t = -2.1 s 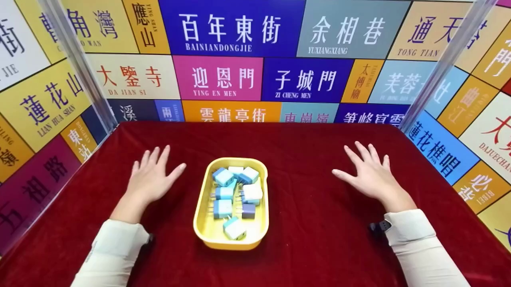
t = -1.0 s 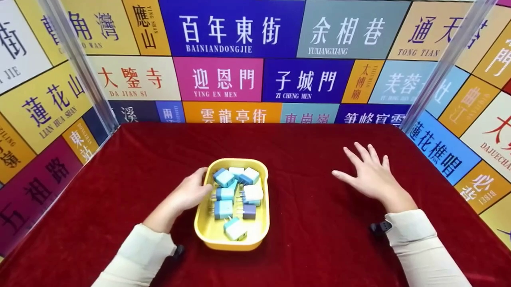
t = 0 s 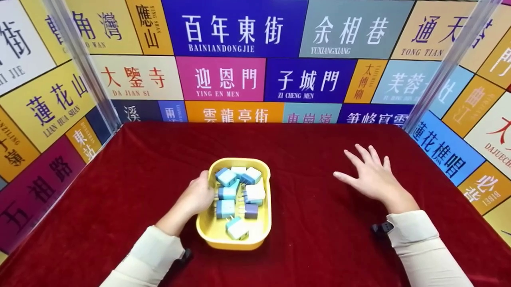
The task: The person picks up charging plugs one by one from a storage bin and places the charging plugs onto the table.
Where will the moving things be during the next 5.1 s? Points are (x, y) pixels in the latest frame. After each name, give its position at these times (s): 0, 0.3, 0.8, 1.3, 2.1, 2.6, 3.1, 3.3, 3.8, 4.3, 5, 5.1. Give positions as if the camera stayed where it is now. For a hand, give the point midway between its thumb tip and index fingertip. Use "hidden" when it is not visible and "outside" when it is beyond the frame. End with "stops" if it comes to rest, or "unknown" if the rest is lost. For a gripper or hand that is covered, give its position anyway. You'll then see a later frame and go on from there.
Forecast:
white charging plug: (255, 192) (255, 192) (255, 192) (255, 192) (255, 192) (255, 192) (252, 192) (251, 193) (248, 197) (247, 202) stops

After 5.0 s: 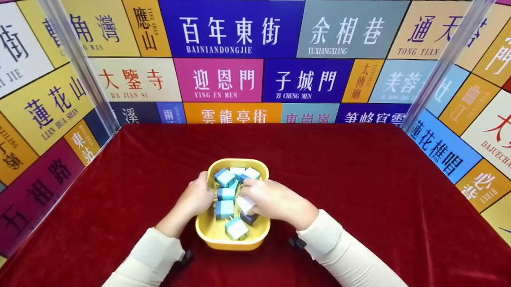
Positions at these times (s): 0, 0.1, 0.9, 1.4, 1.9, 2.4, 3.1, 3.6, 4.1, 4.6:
white charging plug: (246, 204) (246, 203) (248, 198) (260, 183) (275, 171) (287, 167) (290, 172) (289, 180) stops
right hand: (252, 204) (251, 204) (250, 197) (260, 182) (275, 171) (288, 167) (291, 172) (292, 179) stops

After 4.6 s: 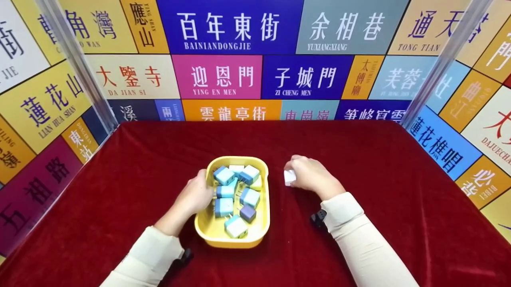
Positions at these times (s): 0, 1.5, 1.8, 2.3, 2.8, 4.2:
right hand: (294, 175) (294, 175) (296, 173) (292, 165) (281, 166) (241, 220)

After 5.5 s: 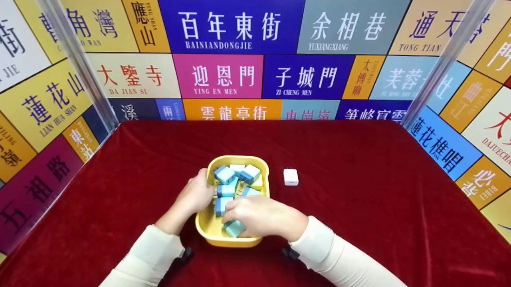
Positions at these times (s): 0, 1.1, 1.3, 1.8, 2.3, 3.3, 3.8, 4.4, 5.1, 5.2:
mint green charging plug: (235, 227) (240, 218) (242, 214) (249, 203) (262, 188) (293, 166) (304, 166) (308, 171) (307, 176) (307, 176)
right hand: (239, 224) (242, 216) (244, 211) (250, 202) (262, 186) (294, 164) (305, 163) (310, 168) (309, 172) (309, 173)

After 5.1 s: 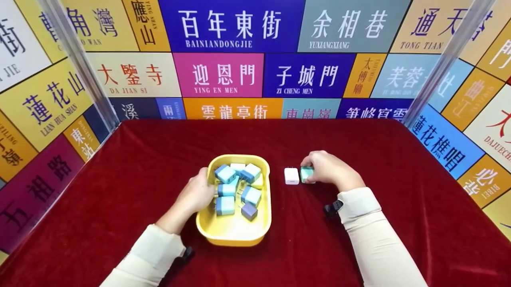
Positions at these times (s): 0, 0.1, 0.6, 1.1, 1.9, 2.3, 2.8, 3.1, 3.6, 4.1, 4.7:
right hand: (309, 171) (310, 171) (311, 173) (311, 173) (311, 174) (310, 172) (311, 168) (311, 165) (306, 163) (296, 163) (283, 166)

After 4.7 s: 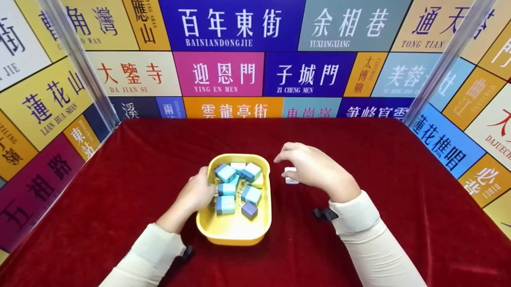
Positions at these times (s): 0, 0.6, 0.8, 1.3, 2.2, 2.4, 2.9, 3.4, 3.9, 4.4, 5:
dark purple charging plug: (249, 210) (249, 210) (249, 210) (249, 210) (248, 213) (247, 216) (245, 217) (245, 213) (250, 203) (265, 187) (283, 172)
right hand: (284, 166) (268, 178) (263, 184) (254, 197) (255, 206) (255, 211) (253, 212) (252, 211) (254, 201) (267, 187) (286, 171)

